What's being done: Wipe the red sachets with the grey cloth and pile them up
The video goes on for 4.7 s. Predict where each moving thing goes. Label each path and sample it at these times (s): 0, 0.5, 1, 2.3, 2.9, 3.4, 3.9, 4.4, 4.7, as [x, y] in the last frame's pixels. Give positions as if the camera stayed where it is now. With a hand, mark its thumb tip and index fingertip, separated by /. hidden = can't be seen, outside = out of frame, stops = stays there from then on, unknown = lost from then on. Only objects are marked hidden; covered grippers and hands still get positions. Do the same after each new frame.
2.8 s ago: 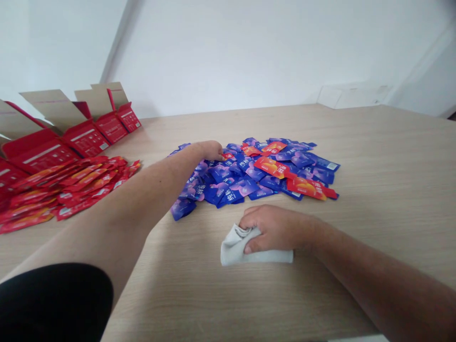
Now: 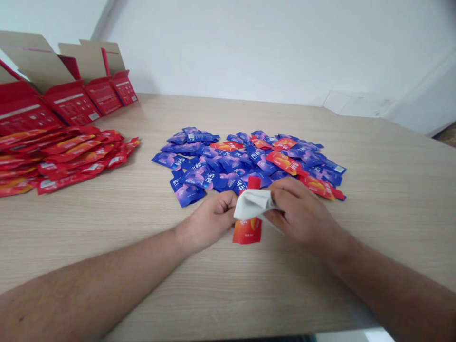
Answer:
grey cloth: [254, 204] [258, 197] [247, 217] [252, 215] [247, 223] [261, 201] [260, 205] [257, 210] [257, 210]
red sachet: [248, 218] [248, 215] [246, 203] [246, 211] [249, 203] [248, 212] [241, 199] [246, 208] [245, 200]
left hand: [249, 215]/[239, 216] [247, 211]/[238, 215] [247, 209]/[237, 214] [249, 213]/[239, 217] [247, 208]/[236, 213] [246, 205]/[235, 210] [244, 198]/[235, 201] [246, 205]/[234, 211] [245, 202]/[236, 207]
right hand: [260, 212]/[261, 209] [261, 208]/[265, 206] [256, 220]/[260, 218] [257, 217]/[266, 216] [256, 223]/[262, 222] [258, 211]/[269, 209] [256, 213]/[267, 207] stops

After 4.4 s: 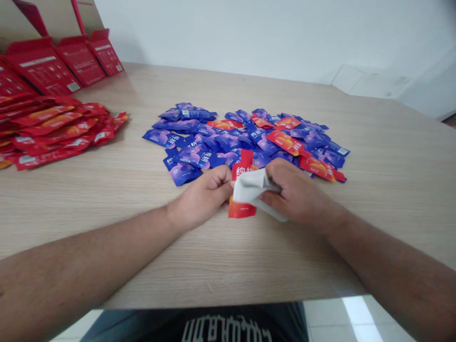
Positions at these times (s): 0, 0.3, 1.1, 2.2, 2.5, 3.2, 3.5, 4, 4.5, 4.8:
grey cloth: [254, 190] [255, 190] [255, 194] [247, 206] [265, 179] [252, 197] [245, 216] [250, 204] [262, 184] [247, 220]
right hand: [256, 194]/[266, 191] [255, 195]/[264, 190] [255, 198]/[263, 195] [254, 203]/[262, 201] [259, 184]/[272, 182] [255, 200]/[264, 198] [254, 206]/[263, 204] [255, 203]/[265, 200] [257, 190]/[269, 187] [254, 210]/[263, 208]

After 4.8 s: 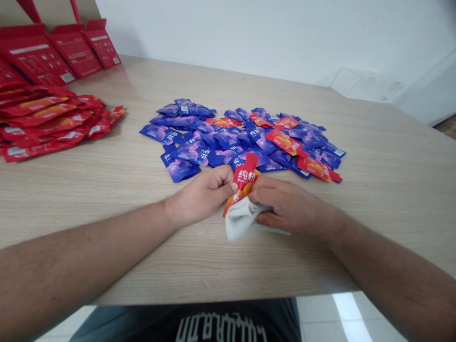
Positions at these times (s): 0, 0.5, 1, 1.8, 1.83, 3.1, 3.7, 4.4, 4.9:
grey cloth: [244, 218] [242, 216] [280, 189] [269, 190] [269, 190] [254, 187] [252, 188] [259, 180] [261, 176]
red sachet: [242, 187] [242, 183] [229, 180] [244, 188] [244, 188] [240, 197] stops
left hand: [242, 186]/[231, 191] [241, 183]/[231, 188] [234, 182]/[232, 182] [236, 172]/[232, 181] [238, 174]/[232, 183] [240, 184]/[233, 189] stops
right hand: [252, 208]/[260, 206] [251, 215]/[256, 211] [278, 182]/[266, 169] [259, 185]/[256, 176] [258, 186]/[255, 176] [255, 194]/[265, 192] [254, 195]/[265, 194] [256, 188]/[268, 186] [257, 184]/[272, 183]

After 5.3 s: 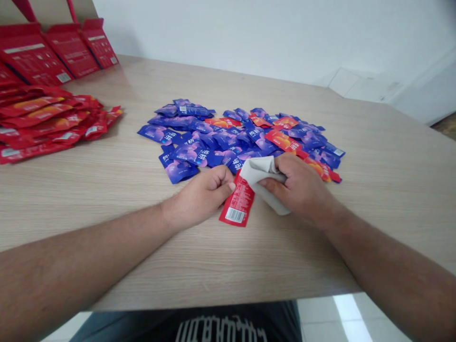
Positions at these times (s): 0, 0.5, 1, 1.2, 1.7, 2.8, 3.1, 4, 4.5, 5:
grey cloth: [262, 178] [254, 187] [244, 212] [260, 180] [258, 182] [253, 193] [244, 215] [249, 201] [261, 182] [271, 206]
red sachet: [240, 198] [238, 199] [239, 190] [240, 197] [239, 198] [238, 196] [239, 192] [238, 194] [239, 198] [233, 180]
left hand: [238, 185]/[231, 191] [237, 184]/[231, 191] [237, 184]/[232, 190] [237, 184]/[232, 190] [237, 184]/[231, 190] [237, 184]/[231, 191] [236, 185]/[232, 191] [236, 185]/[232, 191] [237, 184]/[231, 191] [221, 167]/[218, 173]
right hand: [256, 185]/[271, 185] [254, 194]/[267, 192] [252, 205]/[262, 203] [256, 188]/[269, 187] [255, 189]/[269, 187] [254, 199]/[265, 197] [252, 208]/[262, 205] [253, 203]/[264, 201] [256, 189]/[268, 188] [262, 203]/[264, 198]

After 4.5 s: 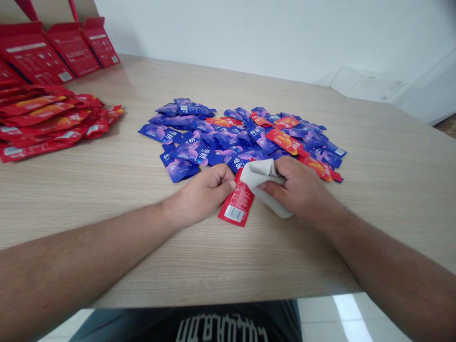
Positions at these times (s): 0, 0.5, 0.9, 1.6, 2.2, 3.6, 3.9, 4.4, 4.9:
grey cloth: [262, 181] [272, 205] [266, 207] [260, 204] [256, 202] [249, 205] [265, 217] [261, 183] [250, 170]
red sachet: [239, 197] [234, 179] [114, 114] hidden hidden hidden hidden hidden hidden
red sachet: [224, 122] [224, 122] [224, 122] [224, 122] [224, 122] [227, 106] [230, 174] [233, 182] [233, 190]
left hand: [237, 183]/[232, 190] [222, 166]/[218, 171] [90, 105]/[93, 110] outside [159, 114]/[162, 114] [213, 108]/[212, 110] [227, 167]/[218, 171] [230, 179]/[223, 179] [233, 181]/[227, 184]
right hand: [256, 188]/[269, 187] [263, 202]/[265, 197] [263, 202]/[265, 201] unknown

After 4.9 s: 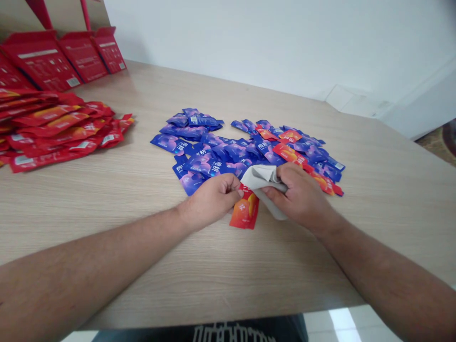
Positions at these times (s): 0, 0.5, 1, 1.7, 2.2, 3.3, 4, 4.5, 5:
grey cloth: [262, 183] [261, 186] [239, 220] [249, 202] [251, 203] [247, 210] [247, 205] [240, 234] [248, 207]
red sachet: [247, 202] [245, 206] [247, 196] [240, 207] [242, 205] [240, 203] [241, 201] [241, 196] [240, 195]
right hand: [263, 187]/[271, 185] [264, 191]/[273, 189] [255, 214]/[258, 212] [257, 203]/[266, 202] [257, 204]/[265, 202] [256, 207]/[264, 206] [255, 211]/[261, 210] [255, 218]/[258, 218] [255, 208]/[261, 207]

